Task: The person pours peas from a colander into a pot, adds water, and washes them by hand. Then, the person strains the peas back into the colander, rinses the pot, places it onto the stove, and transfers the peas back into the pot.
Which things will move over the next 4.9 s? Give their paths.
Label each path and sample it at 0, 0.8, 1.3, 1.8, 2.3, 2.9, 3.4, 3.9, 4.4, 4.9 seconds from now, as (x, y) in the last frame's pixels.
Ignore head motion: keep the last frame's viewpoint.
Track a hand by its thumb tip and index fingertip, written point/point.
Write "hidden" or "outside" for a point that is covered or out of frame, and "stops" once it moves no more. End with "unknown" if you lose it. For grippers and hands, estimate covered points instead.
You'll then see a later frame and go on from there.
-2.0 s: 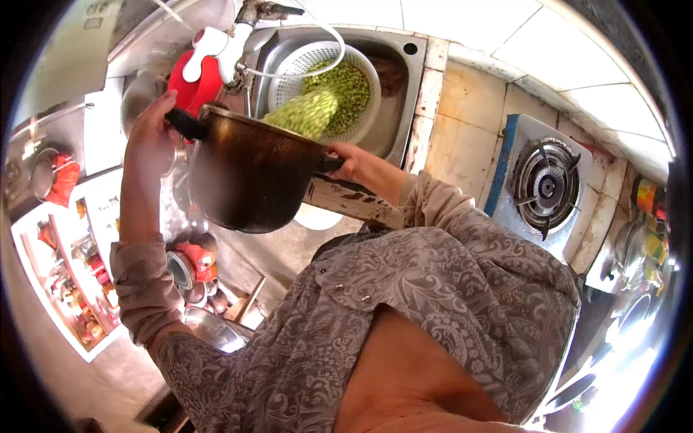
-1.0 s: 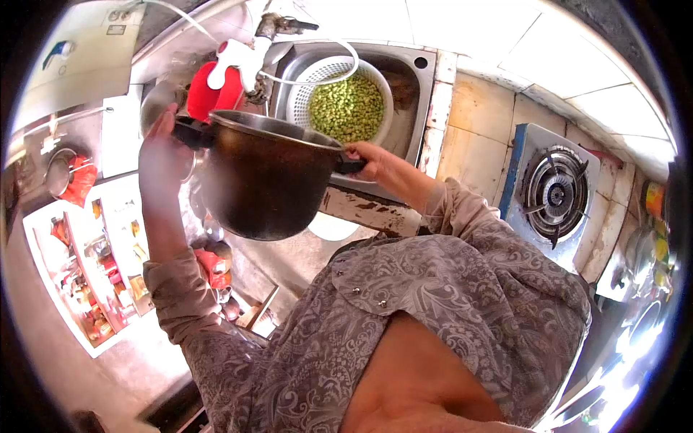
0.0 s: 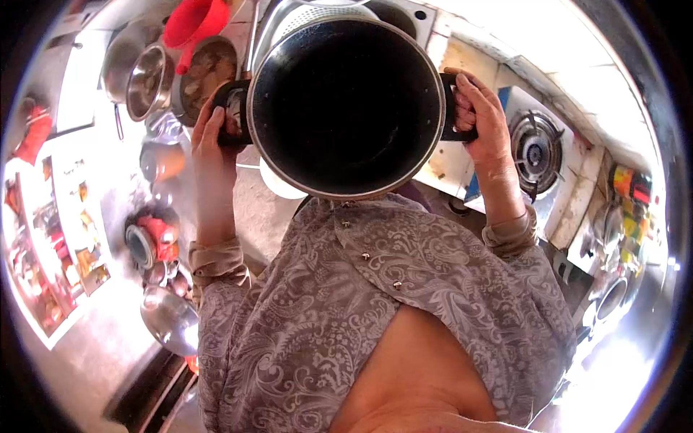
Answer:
dark two-handled metal pot: (345, 108) (338, 77) (327, 68) (305, 84) (308, 111) (315, 112) (314, 114) (316, 121) stops
left hand: (218, 111)/(224, 93) outside outside outside (335, 99)/(337, 94) (319, 138)/(332, 127) (365, 141)/(366, 138) (304, 59)/(306, 58) (323, 97)/(338, 83) (345, 102)/(351, 98)
right hand: (463, 78)/(450, 72) (441, 76)/(436, 67) (413, 61)/(414, 63) (380, 77)/(380, 82) (404, 108)/(402, 100) (407, 112)/(405, 107) (409, 107)/(406, 103) (406, 115)/(402, 111) (408, 122)/(407, 119) (408, 122)/(408, 120)

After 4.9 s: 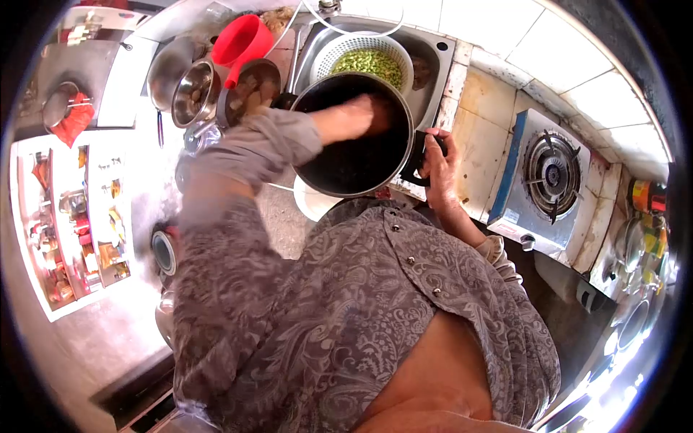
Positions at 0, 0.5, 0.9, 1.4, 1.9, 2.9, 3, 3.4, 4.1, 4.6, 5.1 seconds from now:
dark two-handled metal pot: (351, 135) (347, 136) (346, 134) (345, 128) (344, 129) (343, 138) (343, 136) (341, 136) (337, 133) (307, 151) (274, 153)
left hand: (376, 124)/(381, 121) (320, 170)/(316, 170) (386, 151)/(384, 147) (328, 122)/(328, 129) (406, 130)/(410, 135) (364, 168)/(364, 166) (386, 150)/(387, 152) (325, 129)/(325, 130) (274, 114)/(271, 103) (237, 162)/(237, 151) (210, 93)/(208, 86)
right hand: (430, 137)/(430, 135) (432, 136)/(432, 133) (429, 136)/(428, 134) (430, 135)/(429, 133) (429, 139)/(428, 137) (426, 137)/(426, 135) (426, 136)/(426, 135) (426, 137)/(425, 136) (421, 130)/(420, 128) (381, 106)/(378, 105) (342, 134)/(347, 138)

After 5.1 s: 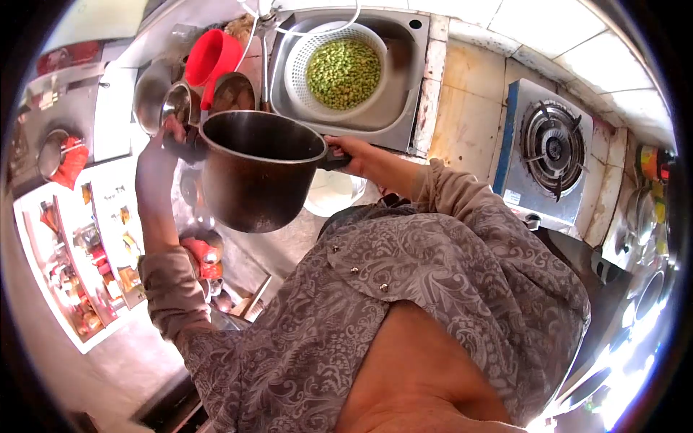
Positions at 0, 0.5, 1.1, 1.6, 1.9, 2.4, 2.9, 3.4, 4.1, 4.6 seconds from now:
dark two-handled metal pot: (261, 166) (239, 123) (246, 144) (364, 133) (556, 125) (576, 139) (580, 144) (590, 150) stops
white plastic colander: (337, 71) (337, 71) (337, 71) (337, 71) (337, 71) (337, 71) (337, 71) (337, 71) (319, 81) (329, 110)
green peas: (343, 74) (343, 74) (343, 74) (343, 74) (343, 74) (343, 74) (343, 74) (343, 74) (332, 84) (348, 98)
left hand: (177, 134)/(176, 124) (204, 32)/(208, 22) (161, 90)/(172, 72) (223, 97)/(245, 64) (524, 82)/(522, 81) (561, 112)/(559, 110) (553, 119)/(546, 109) (299, 98)/(291, 99) (296, 105)/(297, 108) (303, 126)/(306, 129)
right hand: (322, 138)/(327, 141) (308, 136)/(304, 144) (320, 123)/(315, 127) (469, 136)/(458, 138) (628, 164)/(623, 161) (636, 168)/(632, 165) (638, 172)/(632, 161) (617, 228)/(611, 223) (531, 252)/(528, 249) (427, 135)/(426, 123)

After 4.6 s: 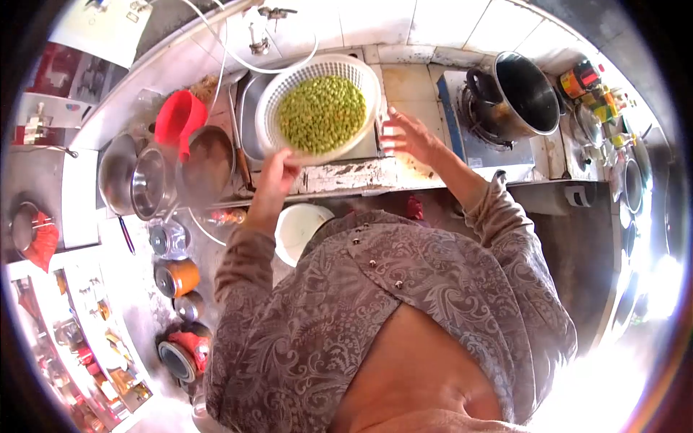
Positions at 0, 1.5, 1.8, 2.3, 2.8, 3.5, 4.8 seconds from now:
white plastic colander: (318, 110) (363, 120) (380, 125) (495, 73) (529, 33) (528, 44) (544, 52)
green peas: (322, 114) (353, 125) (353, 132) (469, 68) (528, 34) (520, 64) (514, 105)
left hand: (286, 149)/(289, 151) (232, 37)/(220, 26) (242, 110)/(245, 106) (428, 53)/(422, 58) (516, 34)/(514, 30) (511, 49)/(511, 40) (522, 57)/(520, 36)
right hand: (396, 113)/(389, 116) (410, 135)/(405, 128) (416, 138)/(409, 131) (552, 94)/(537, 88) (577, 67)/(565, 64) (578, 73)/(567, 71) (592, 92)/(587, 82)

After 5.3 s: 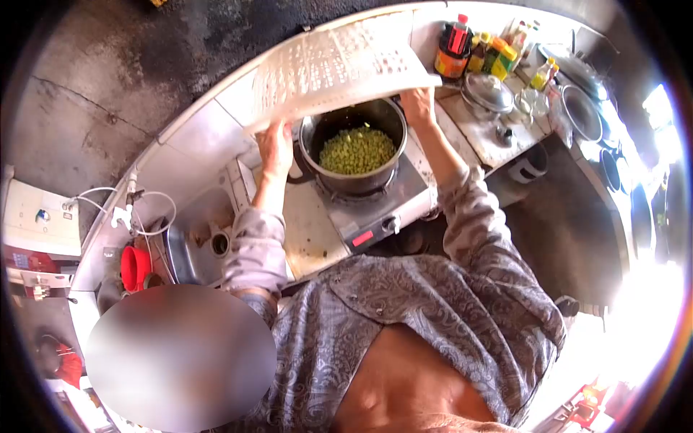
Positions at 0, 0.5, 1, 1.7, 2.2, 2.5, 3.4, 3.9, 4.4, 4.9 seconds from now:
white plastic colander: (340, 76) (337, 70) (245, 82) (248, 418) outside outside (124, 392) (105, 354) (102, 325) (99, 309)
red plastic water scoop: (135, 267) (135, 267) (135, 267) (135, 267) (135, 267) (135, 267) (135, 267) (134, 272) (129, 272) (109, 285)
left hand: (286, 115)/(280, 98) (288, 111)/(282, 91) (198, 222)/(195, 193) outside/(271, 430) outside outside (145, 404)/(145, 400) (120, 369)/(120, 365) (111, 337)/(111, 332) (108, 323)/(107, 319)
right hand: (401, 68)/(394, 63) (399, 67)/(394, 56) (305, 110)/(292, 101) (258, 380)/(257, 373) (241, 417)/(244, 415) (187, 405)/(194, 402) (138, 296)/(143, 291) (133, 303)/(139, 305) (130, 306)/(135, 307) (114, 323)/(118, 323)

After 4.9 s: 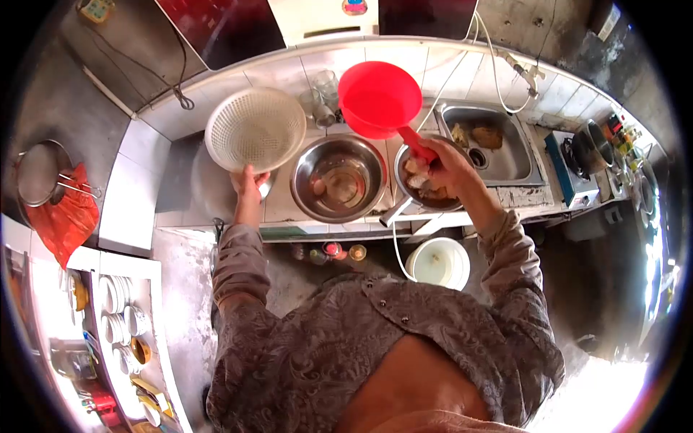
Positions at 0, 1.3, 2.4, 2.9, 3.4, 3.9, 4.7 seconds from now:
red plastic water scoop: (379, 99) (365, 124) (338, 146) stops
small garlic bulb: (318, 186) hidden (308, 207) (315, 217) (318, 236) (365, 253) (451, 282)
left hand: (249, 162)/(244, 158) (328, 187)/(330, 184) (310, 187)/(313, 192) (318, 203)/(322, 200) (319, 223)/(324, 225) (345, 243)/(351, 243) (457, 289)/(458, 281)
right hand: (422, 138)/(412, 144) (408, 171)/(400, 177) (355, 176)/(359, 176) outside outside (396, 225)/(389, 224) (467, 350)/(465, 347)

